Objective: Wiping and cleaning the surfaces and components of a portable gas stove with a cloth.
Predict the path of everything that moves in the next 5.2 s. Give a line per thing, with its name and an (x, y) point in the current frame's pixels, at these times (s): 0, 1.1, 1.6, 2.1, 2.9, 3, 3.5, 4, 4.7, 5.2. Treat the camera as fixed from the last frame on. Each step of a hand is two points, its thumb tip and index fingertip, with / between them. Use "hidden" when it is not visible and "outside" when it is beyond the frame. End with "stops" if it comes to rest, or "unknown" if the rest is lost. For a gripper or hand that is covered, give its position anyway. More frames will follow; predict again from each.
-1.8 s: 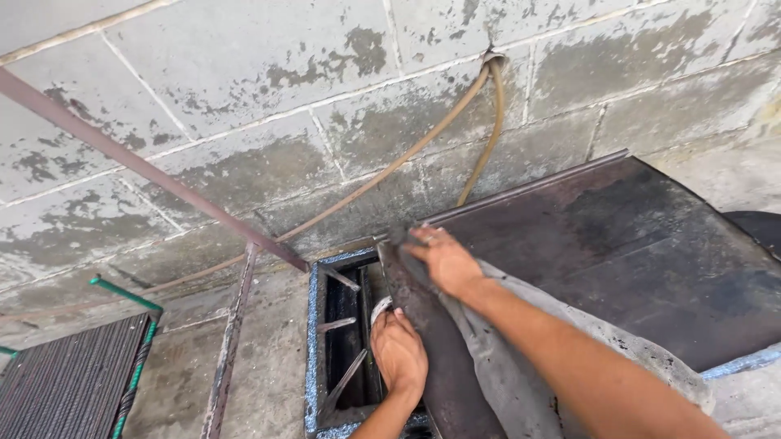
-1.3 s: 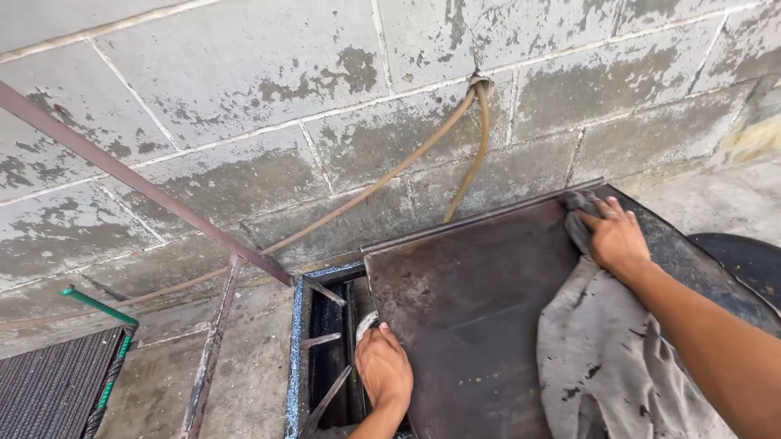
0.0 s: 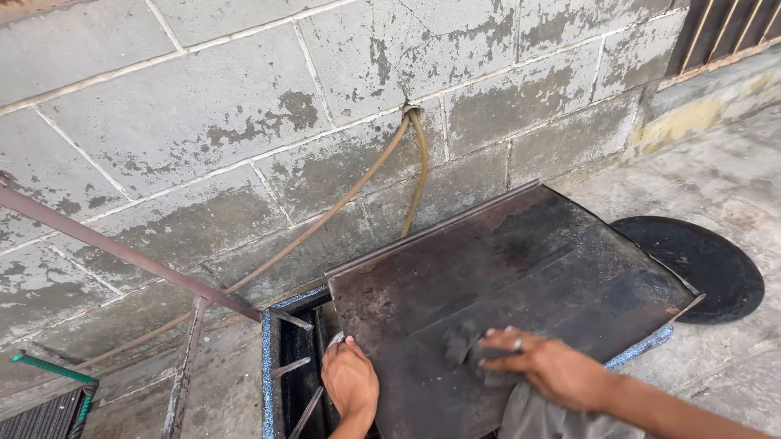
dark metal drip tray: (494, 311) (469, 324) (497, 319) (484, 318) (509, 328) (488, 300) (454, 257) (437, 329) (536, 433) outside
grey and maroon cloth: (531, 396) (617, 342) (619, 386) (610, 397) (592, 418) (580, 417) outside stops
left hand: (352, 338)/(355, 354) (340, 340)/(340, 353) (347, 335)/(345, 350) (343, 329)/(343, 346) (345, 306)/(343, 327) (338, 299)/(339, 323) (305, 163)/(301, 191) (386, 149)/(367, 126) outside outside
right hand: (528, 372)/(483, 365) (601, 241)/(582, 222) (560, 321)/(534, 291) unknown

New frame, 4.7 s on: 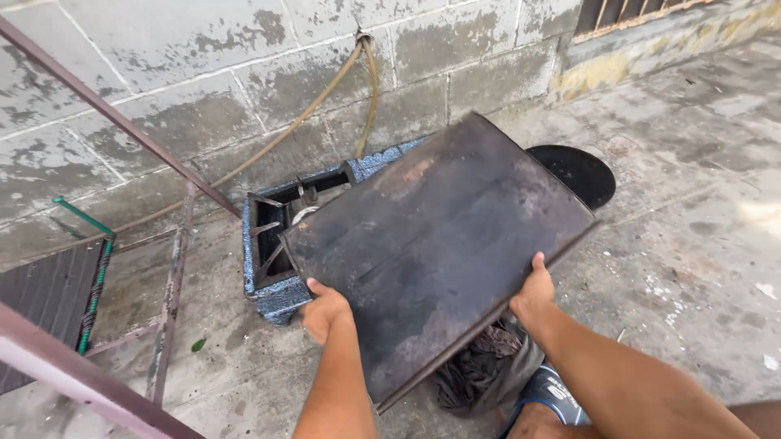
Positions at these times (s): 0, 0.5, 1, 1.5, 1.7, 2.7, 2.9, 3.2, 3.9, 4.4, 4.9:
dark metal drip tray: (439, 250) (439, 290) (414, 277) (455, 354) (460, 360) (455, 339) (455, 336) (446, 345) (440, 347) (441, 332) (441, 334)
left hand: (312, 278)/(305, 307) (290, 290)/(294, 316) (284, 287)/(281, 310) (293, 349)/(291, 373) (300, 366)/(297, 391) (310, 347)/(313, 371) (308, 343)/(311, 366) (307, 346)/(312, 370) (305, 344)/(308, 364) (306, 329)/(311, 349) (315, 348)/(313, 359)
right hand: (537, 250)/(521, 251) (525, 232)/(553, 199) (509, 221)/(526, 200) (548, 259)/(550, 245) (553, 270)/(555, 255) (541, 259)/(542, 247) (536, 255)/(535, 245) (533, 254)/(533, 248) (541, 264)/(541, 256) (528, 242)/(534, 245) (547, 278)/(563, 289)

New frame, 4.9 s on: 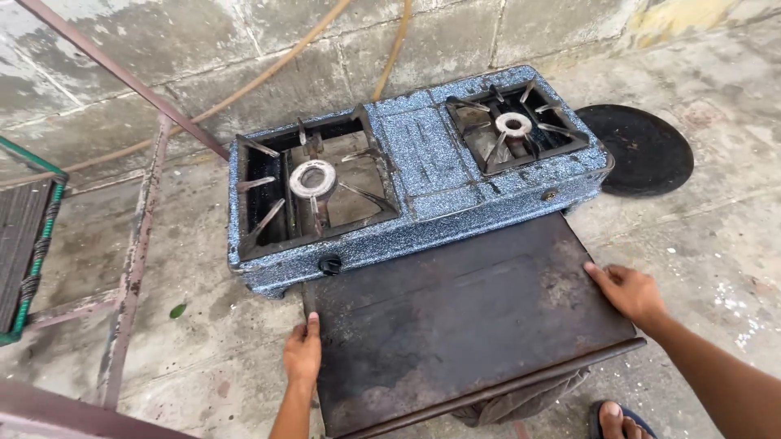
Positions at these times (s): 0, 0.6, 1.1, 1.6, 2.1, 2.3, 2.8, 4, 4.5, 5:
dark metal drip tray: (458, 317) (440, 280) (442, 276) (447, 270) (392, 258) stops
grey and maroon cloth: (519, 400) (519, 400) (519, 400) (519, 400) (519, 400) (497, 307) (648, 388) (577, 375) (540, 318) (537, 369)
left hand: (313, 316)/(311, 326) (304, 300)/(307, 306) (335, 350)/(342, 359) (339, 315)/(332, 316) (336, 289)/(327, 285) (393, 294)/(388, 288) (518, 359)/(525, 337) (490, 211)/(492, 203) (507, 222)/(474, 202) (461, 167)/(484, 170)
right hand: (588, 267)/(603, 281) (574, 237)/(583, 250) (583, 243)/(598, 253) (584, 236)/(578, 250) (535, 226)/(564, 207) (496, 283)/(505, 252) (608, 272)/(620, 280) (548, 230)/(526, 224) (523, 159)/(519, 143) (467, 192)/(495, 153)

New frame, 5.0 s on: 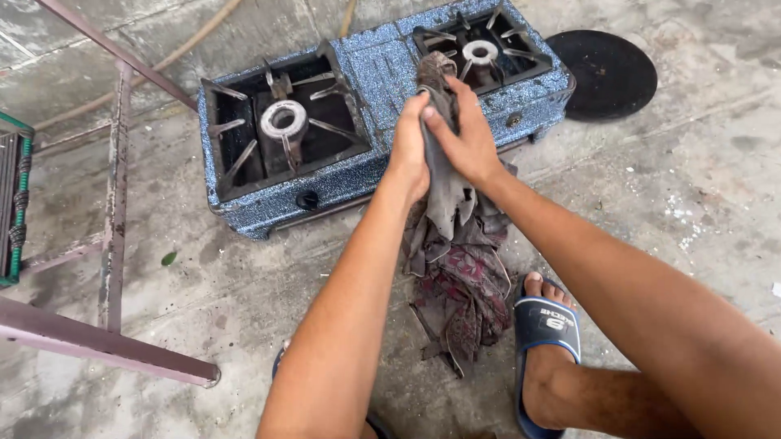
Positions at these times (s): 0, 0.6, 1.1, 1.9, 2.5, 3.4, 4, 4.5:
grey and maroon cloth: (454, 219) (465, 188) (458, 169) (439, 141) (433, 140) (433, 139) (432, 140) (443, 141)
left hand: (418, 94)/(442, 97) (460, 113)/(452, 120) (454, 118)/(445, 113) (358, 29)/(366, 32) (382, 89)/(377, 44) (387, 96)/(374, 74) (385, 88)/(365, 65) (371, 78)/(344, 57)
right hand: (424, 116)/(449, 76) (443, 37)/(469, 41) (434, 47)/(455, 37) (370, 21)/(382, 7) (403, 53)/(386, 7) (394, 91)/(379, 67) (384, 66)/(369, 45) (393, 100)/(376, 85)

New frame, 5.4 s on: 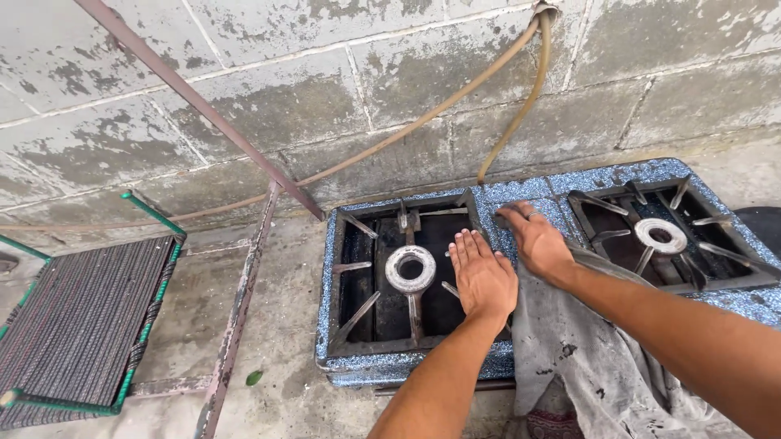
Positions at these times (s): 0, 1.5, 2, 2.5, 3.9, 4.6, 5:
grey and maroon cloth: (592, 354) (635, 375) (593, 332) (591, 334) (629, 355) (593, 347) (592, 334)
right hand: (517, 225)/(504, 206) (548, 311)/(510, 285) (512, 229)/(487, 205) (549, 198)/(534, 172) (574, 347)/(524, 313) (514, 245)/(495, 216) (540, 215)/(525, 182)

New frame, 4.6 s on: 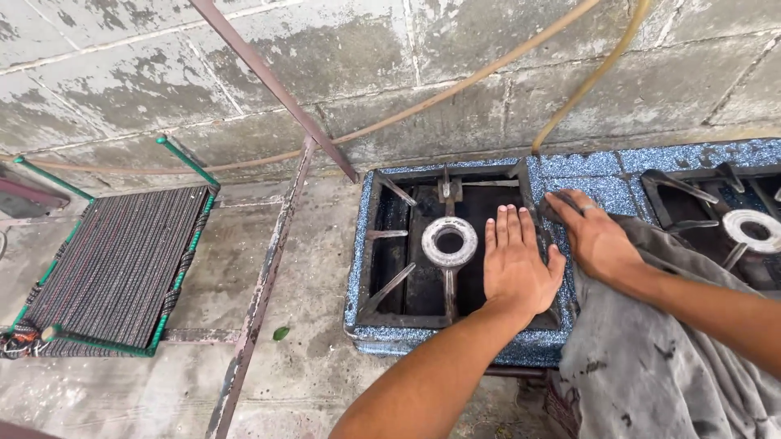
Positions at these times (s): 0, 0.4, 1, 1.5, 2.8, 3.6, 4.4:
grey and maroon cloth: (653, 348) (651, 332) (687, 394) outside outside (775, 425) (566, 413)
left hand: (553, 246)/(518, 206) (550, 242)/(517, 203) (550, 244)/(517, 204) (550, 247)/(517, 207) (552, 241)/(520, 204) (544, 232)/(521, 201) (419, 283)/(424, 258)
right hand: (569, 227)/(550, 192) (603, 194)/(590, 155) (677, 361)/(612, 321) outside outside (777, 407)/(743, 360) (499, 385)/(457, 376)

